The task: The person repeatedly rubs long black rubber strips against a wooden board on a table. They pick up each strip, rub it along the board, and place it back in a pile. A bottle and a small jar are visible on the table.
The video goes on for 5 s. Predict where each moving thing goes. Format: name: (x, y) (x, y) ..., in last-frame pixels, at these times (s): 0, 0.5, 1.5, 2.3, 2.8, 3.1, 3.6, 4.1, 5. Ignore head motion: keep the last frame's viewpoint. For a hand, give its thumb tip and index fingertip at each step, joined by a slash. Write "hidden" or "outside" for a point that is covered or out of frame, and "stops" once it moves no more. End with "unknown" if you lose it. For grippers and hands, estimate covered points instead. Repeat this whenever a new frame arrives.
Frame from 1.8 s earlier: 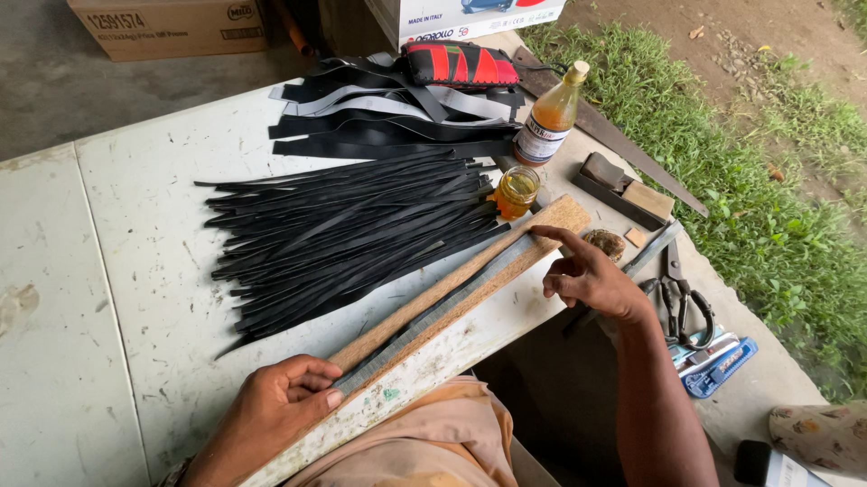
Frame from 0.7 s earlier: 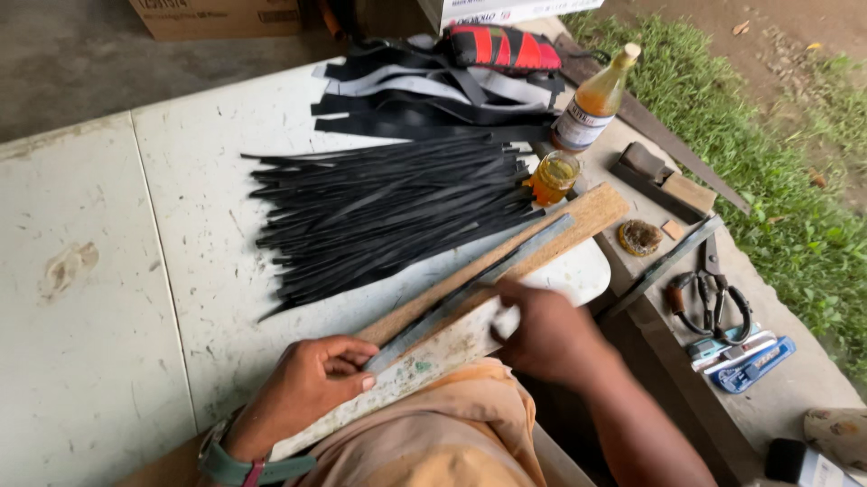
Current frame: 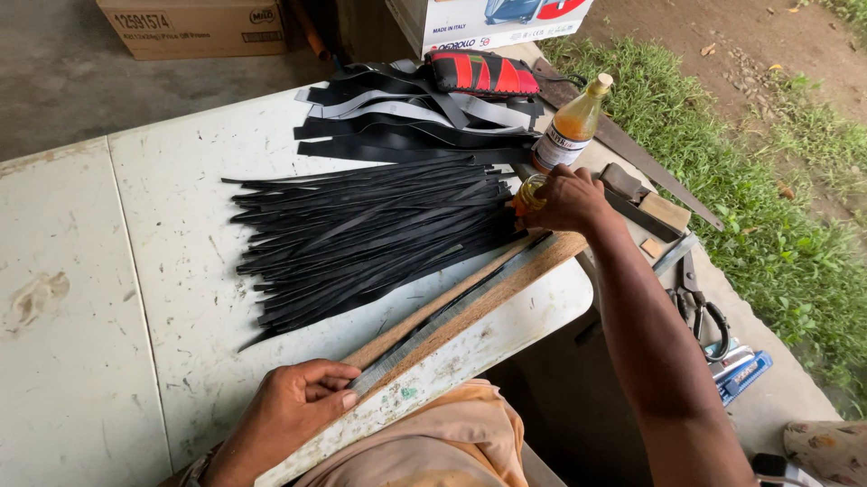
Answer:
narrow black rubber strip: (451, 307) (452, 309) (458, 306) (446, 307) (429, 348) (488, 311) (701, 287) (693, 313) (693, 313)
left hand: (354, 397)/(358, 378) (348, 392)/(351, 374) (307, 388)/(307, 368) (344, 397)/(333, 385) (332, 384)/(316, 347) (360, 342)/(336, 299) (632, 332)/(611, 307) (613, 386)/(598, 355) (389, 324)/(380, 295)
right hand: (526, 231)/(538, 198) (515, 362)/(488, 265) (390, 454)/(367, 363) (437, 377)/(423, 348) (447, 355)/(408, 281) (593, 314)/(565, 238) (789, 244)/(769, 189) (788, 236)/(784, 195) (443, 260)/(416, 217)

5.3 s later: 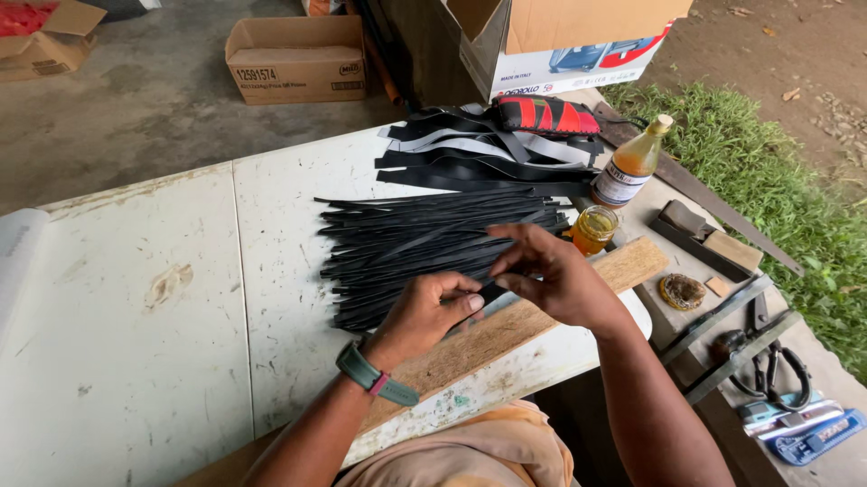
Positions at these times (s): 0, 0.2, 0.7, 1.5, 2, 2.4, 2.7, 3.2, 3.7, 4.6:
narrow black rubber strip: (489, 291) (498, 285) (450, 285) (527, 310) (545, 316) (546, 306) (526, 318) (508, 339) (503, 339) (509, 351)
left hand: (480, 296)/(483, 291) (481, 294)/(483, 288) (452, 259)/(466, 247) (431, 372)/(424, 367) (463, 367)/(454, 342) (441, 375)/(436, 363) (437, 381)/(434, 368) (395, 405)/(393, 395) (393, 398)/(392, 394) (391, 399)/(393, 392)
right hand: (501, 285)/(491, 231) (516, 304)/(509, 236) (469, 315)/(478, 249) (626, 263)/(649, 212) (630, 248)/(634, 208) (649, 253)/(645, 218) (637, 251)/(657, 205) (585, 257)/(592, 228) (584, 260)/(589, 233) (599, 277)/(595, 228)

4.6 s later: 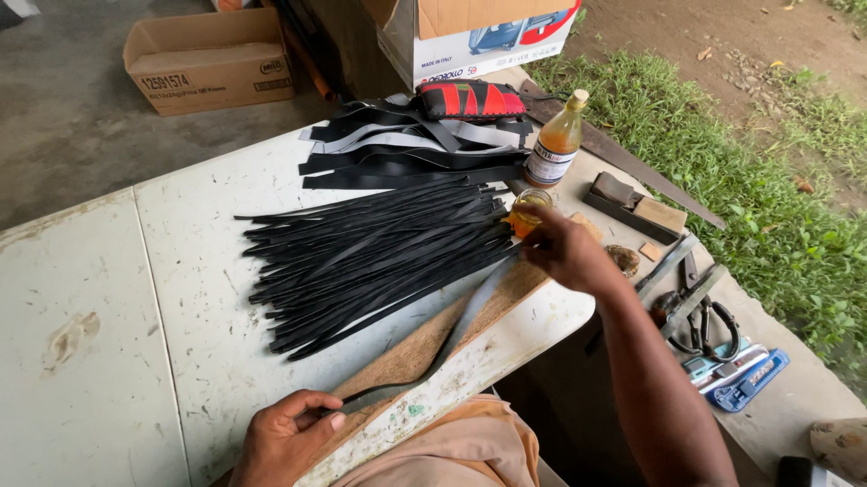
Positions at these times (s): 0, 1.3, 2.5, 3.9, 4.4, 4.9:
narrow black rubber strip: (448, 345) (446, 328) (432, 332) (421, 332) stops
left hand: (337, 417)/(339, 408) (336, 406)/(331, 399) (332, 406)/(323, 396) (329, 406)/(326, 386) (317, 407)/(309, 387) (322, 407)/(310, 385)
right hand: (525, 254)/(514, 206) (538, 268)/(548, 228) (539, 309)/(530, 247) (528, 230)/(528, 207) (503, 269)/(494, 210) (417, 450)/(388, 345)

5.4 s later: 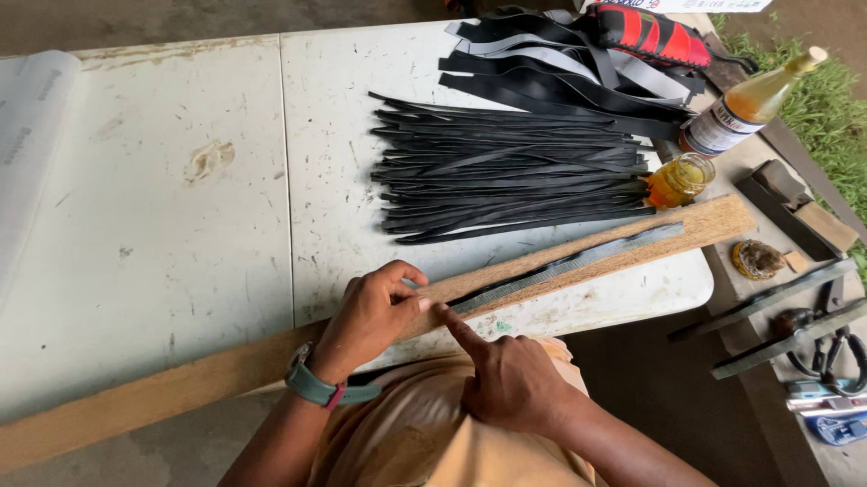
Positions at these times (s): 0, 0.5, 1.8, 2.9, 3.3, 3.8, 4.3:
narrow black rubber strip: (562, 268) (558, 265) (567, 269) (602, 314) (772, 303) (836, 359) (865, 340)
left hand: (427, 300)/(421, 280) (446, 321)/(437, 312) (451, 338)/(439, 277) (494, 327)/(494, 279) (663, 320)/(657, 273) (765, 369)/(767, 340) (746, 393)/(733, 381)
right hand: (484, 389)/(458, 304) (506, 348)/(497, 276) (515, 335)/(480, 303) (605, 310)/(580, 240) outside outside outside

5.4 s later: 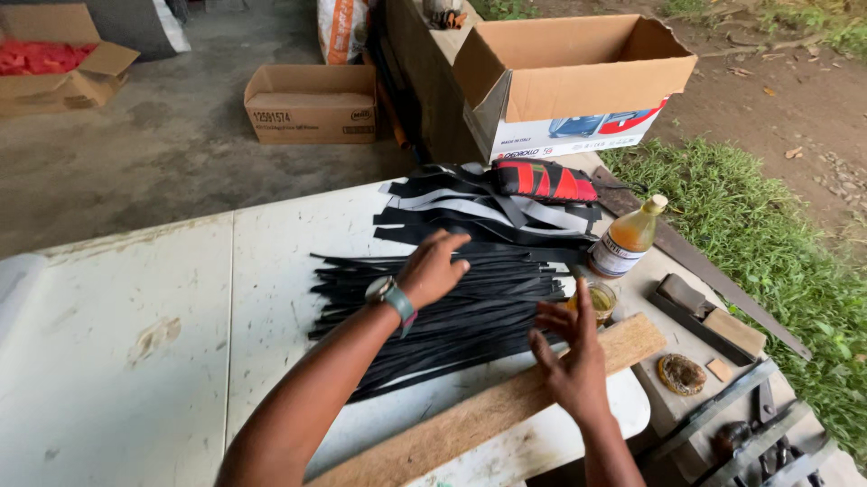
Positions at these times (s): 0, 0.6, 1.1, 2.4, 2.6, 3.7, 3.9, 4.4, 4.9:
wide strip with pale grey backing: hidden hidden (420, 245) (500, 408) (502, 407) (495, 410) stops
bunch of wide black and grey strips: (485, 216) (492, 216) (480, 253) (456, 249) stops
left hand: (466, 264)/(466, 238) (493, 234)/(490, 232) (443, 274)/(433, 270) (393, 456)/(385, 444) (391, 458)/(378, 457) (378, 468)/(374, 462) (372, 477)/(369, 470) (366, 473)/(359, 465) (362, 471)/(355, 455)
right hand: (532, 337)/(586, 279) (542, 346)/(582, 293) (508, 332)/(562, 263) (641, 335)/(668, 280) (645, 327)/(687, 272) (615, 340)/(605, 315) (676, 396)/(663, 301) (629, 420)/(621, 345) outside/(513, 397)

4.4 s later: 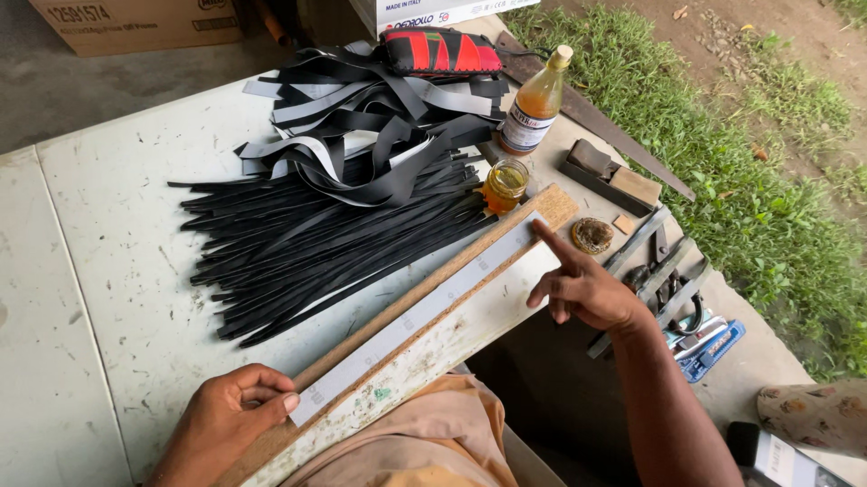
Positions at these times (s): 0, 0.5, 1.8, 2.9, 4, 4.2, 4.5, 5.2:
left hand: (299, 397)/(291, 392) (293, 396)/(283, 383) (286, 388)/(285, 379) (289, 394)/(291, 380) (287, 396)/(278, 380) (286, 397)/(275, 386) (284, 396)/(270, 372) (257, 390)/(248, 379)
right hand: (545, 292)/(535, 226) (462, 388)/(437, 292) (406, 391)/(376, 341) (519, 215)/(514, 181) (547, 273)/(530, 216) (527, 297)/(512, 227) (456, 372)/(427, 280) (348, 458)/(293, 372)

